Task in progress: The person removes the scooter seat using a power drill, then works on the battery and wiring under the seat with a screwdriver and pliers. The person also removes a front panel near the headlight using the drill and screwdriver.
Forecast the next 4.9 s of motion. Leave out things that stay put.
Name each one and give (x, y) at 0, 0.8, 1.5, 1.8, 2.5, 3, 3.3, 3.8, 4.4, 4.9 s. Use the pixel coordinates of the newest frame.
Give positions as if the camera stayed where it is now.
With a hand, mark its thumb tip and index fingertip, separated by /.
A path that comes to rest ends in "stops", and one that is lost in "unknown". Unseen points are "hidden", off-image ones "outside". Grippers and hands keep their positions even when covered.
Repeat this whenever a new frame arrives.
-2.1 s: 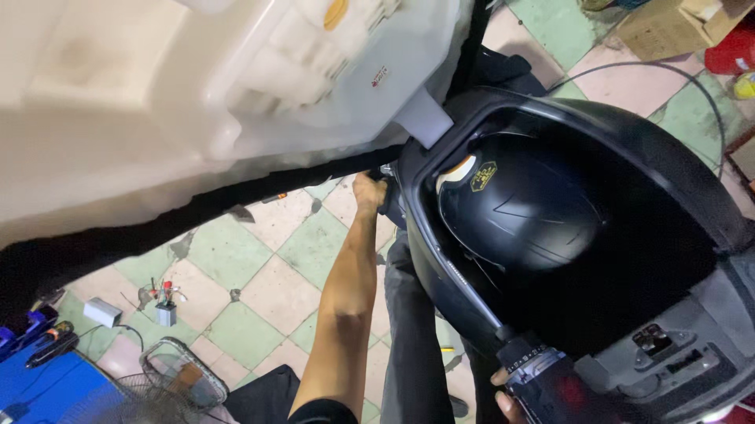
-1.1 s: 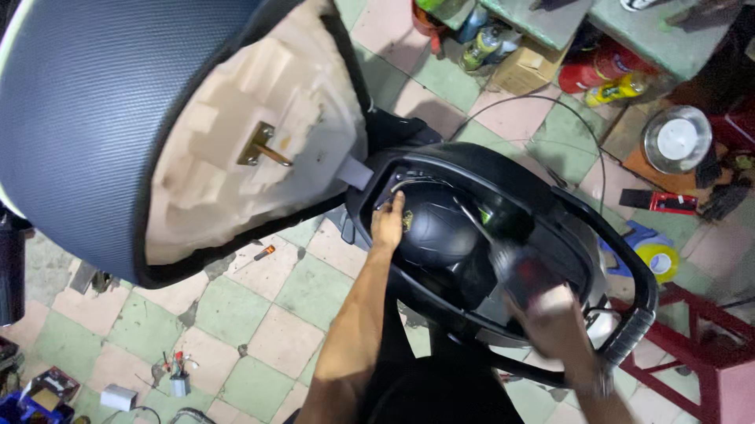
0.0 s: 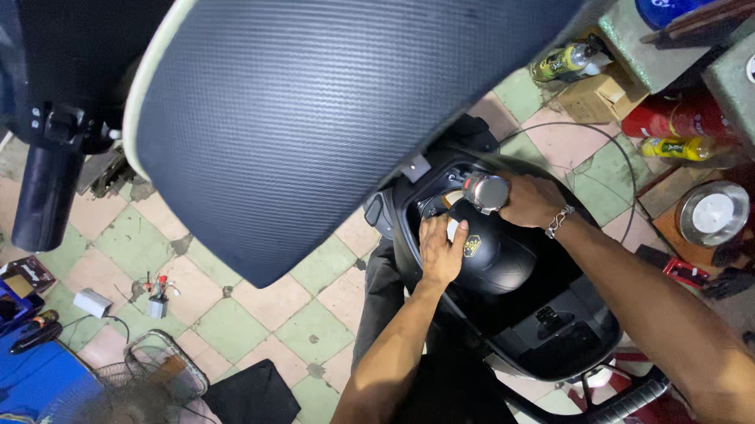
cordless power drill: (488, 193) (498, 185) (521, 175) (506, 182) (479, 186) (478, 187) (475, 187) (471, 191) (458, 212) (465, 215)
black helmet: (491, 250) (508, 240) (522, 234) (521, 237) (523, 238) (520, 240) (519, 241) (518, 241) (522, 241) (524, 242)
left hand: (465, 224)/(450, 214) (477, 222)/(458, 207) (491, 216)/(467, 200) (487, 223)/(463, 204) (490, 226)/(466, 205) (488, 227)/(466, 207) (488, 226)/(465, 206) (487, 227)/(463, 208) (493, 231)/(469, 212) (497, 231)/(479, 215)
right hand: (502, 207)/(501, 185) (510, 194)/(494, 160) (542, 191)/(522, 162) (521, 195)/(504, 168) (494, 194)/(495, 187) (487, 193)/(485, 181) (491, 193)/(494, 187) (486, 196)/(483, 190) (467, 207)/(446, 191) (483, 221)/(461, 201)

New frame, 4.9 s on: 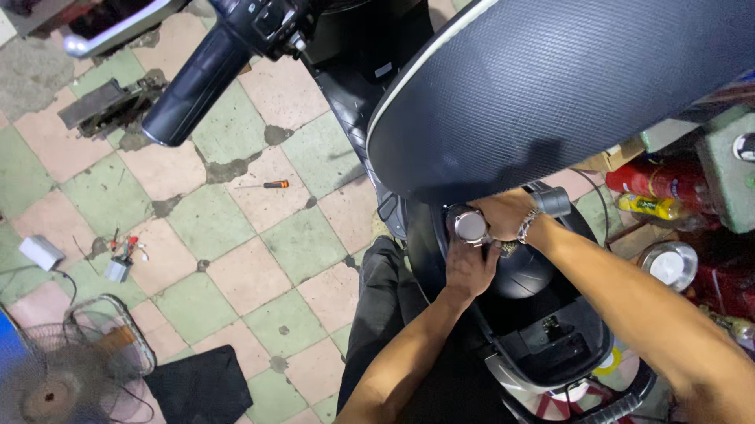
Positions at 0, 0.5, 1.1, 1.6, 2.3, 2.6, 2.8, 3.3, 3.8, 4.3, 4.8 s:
cordless power drill: (471, 225) (530, 303) (498, 387) (506, 419) (483, 405) (489, 380) (497, 383) (475, 389) (462, 371) (457, 372) (466, 387)
black scooter seat with storage tub: (543, 94) (543, 94) (527, 126) outside (611, 409) (603, 379) (574, 345) (565, 375) (525, 356) (551, 351) (556, 366)
black helmet: (519, 261) (492, 236) (467, 237) (467, 237) hidden hidden hidden hidden hidden hidden hidden
white connector with orange wires: hidden hidden hidden hidden hidden hidden hidden hidden hidden (519, 318) (470, 249)
left hand: (499, 244)/(483, 227) (480, 222)/(458, 195) (355, 118)/(282, 28) (532, 337)/(517, 320) (489, 386)/(523, 369) (495, 353)/(503, 336) (481, 309)/(479, 291) (583, 367)/(589, 361) (525, 306)/(518, 290) (555, 304)/(547, 287) (469, 248)/(473, 230)
right hand: (488, 233)/(468, 211) (518, 323)/(533, 294) (498, 369)/(507, 364) (503, 403)/(510, 392) (485, 393)/(486, 381) (486, 367)/(488, 363) (490, 369)/(492, 361) (472, 372)/(469, 360) (462, 366)/(464, 357) (465, 372)/(464, 357) (478, 387)/(474, 374)

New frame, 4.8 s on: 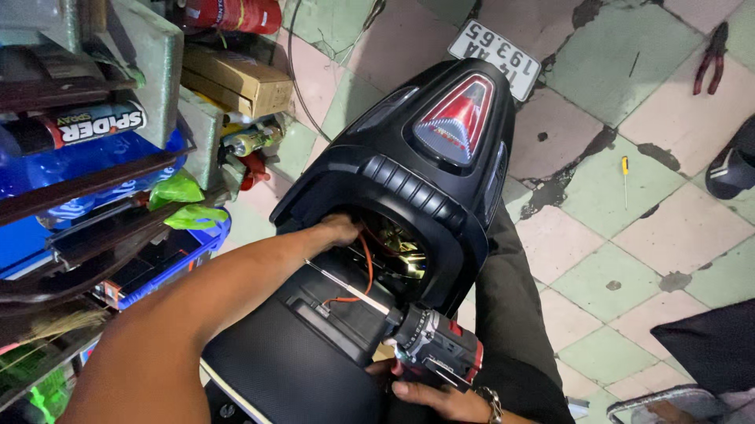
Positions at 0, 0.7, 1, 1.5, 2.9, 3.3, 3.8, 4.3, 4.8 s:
cordless power drill: (436, 347) (413, 233) (423, 240) (421, 239) (415, 245) (417, 250) (407, 268) (466, 257) (495, 222)
black scooter seat with storage tub: (295, 371) (303, 399) (303, 399) (303, 399) (303, 399) (303, 399) (303, 399) (314, 367) (336, 302)
white connector with orange wires: (361, 236) (366, 255) (372, 262) (367, 263) (376, 260) (380, 266) (365, 238) (355, 202) hidden
left hand: (366, 222)/(353, 216) (371, 242)/(372, 256) (367, 256)/(376, 267) (369, 248)/(373, 271) (380, 283)/(381, 264) (382, 286)/(381, 275) (367, 235)/(370, 243) (289, 223)/(285, 182) (291, 349)/(309, 328)
right hand: (398, 384)/(397, 372) (385, 260)/(387, 241) (389, 264)/(393, 245) (385, 269)/(387, 243) (391, 281)/(390, 255) (392, 279)/(391, 264) (393, 297)/(387, 276) (440, 278)/(439, 258) (474, 268)/(475, 213)

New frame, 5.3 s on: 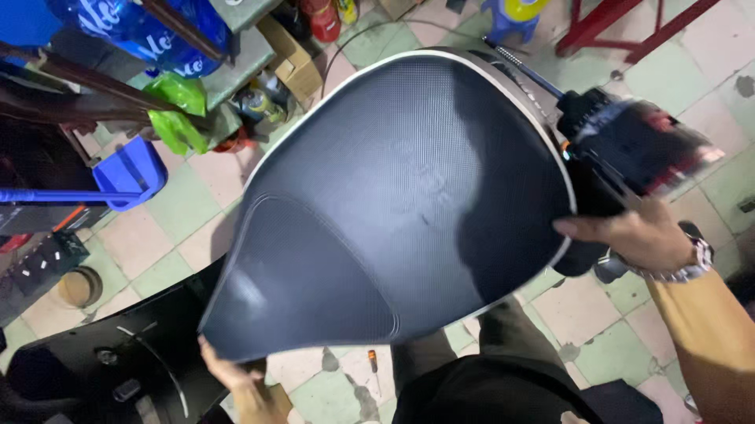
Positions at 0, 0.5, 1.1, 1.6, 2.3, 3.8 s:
cordless power drill: (631, 147) outside (635, 231) (606, 235) (547, 238) (547, 238)
black scooter seat with storage tub: (395, 212) (590, 360) (562, 240) (555, 231) (553, 220) (553, 220)
left hand: (199, 333)/(220, 306) outside/(305, 409) (418, 274)/(422, 272) (435, 276)/(427, 281) (441, 343)/(439, 343) (383, 275)/(382, 276)
right hand: (565, 234)/(570, 170) (715, 355)/(724, 329) (616, 244)/(614, 230) (582, 238)/(588, 236) (511, 291)/(509, 278) (458, 206)/(451, 201)

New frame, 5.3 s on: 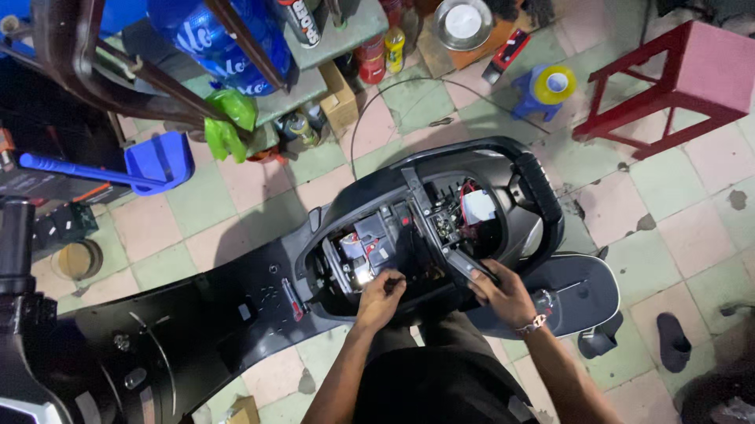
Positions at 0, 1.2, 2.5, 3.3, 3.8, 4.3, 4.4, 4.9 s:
small black flashlight: (471, 266) (458, 228) (354, 35) hidden hidden hidden hidden hidden
left hand: (403, 283)/(401, 280) (435, 240)/(431, 235) (362, 24)/(363, 29) (390, 293)/(393, 293) (417, 283)/(418, 280) (413, 275)/(414, 271) (410, 274)/(409, 271) (415, 241)/(415, 239)
right hand: (471, 271)/(470, 274) (465, 237)/(463, 215) (438, 166)/(445, 168) (457, 248)/(449, 242) (448, 276)/(445, 264) (448, 245)/(445, 250) (443, 243)/(439, 244) (430, 250)/(429, 249)

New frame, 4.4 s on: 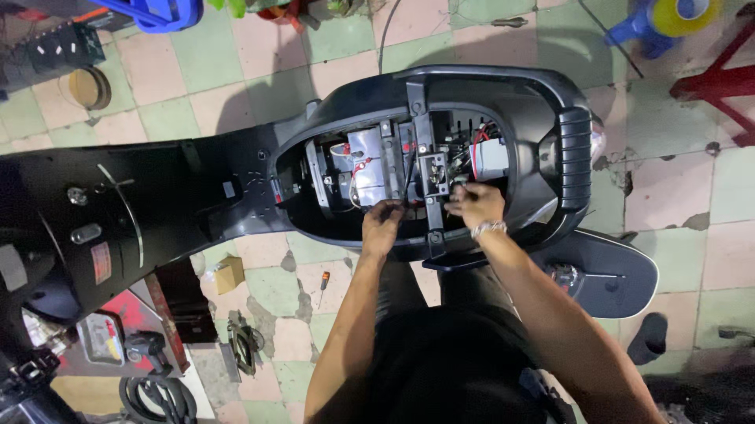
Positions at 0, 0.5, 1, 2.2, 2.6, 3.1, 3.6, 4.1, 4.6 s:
left hand: (403, 206)/(405, 202) (420, 171)/(422, 168) (425, 182)/(425, 174) (427, 190)/(426, 178) (427, 195)/(430, 187) (447, 198)/(452, 191) (450, 181)/(464, 197) (438, 170)/(457, 184) (430, 172)/(446, 172)
right hand: (453, 182)/(449, 181) (435, 186)/(435, 184) (448, 195)/(435, 181) (440, 183)/(432, 171) (436, 184)/(430, 174) (444, 188)/(448, 185) (439, 174)/(436, 169) (437, 171)/(441, 174) (440, 161)/(437, 172)

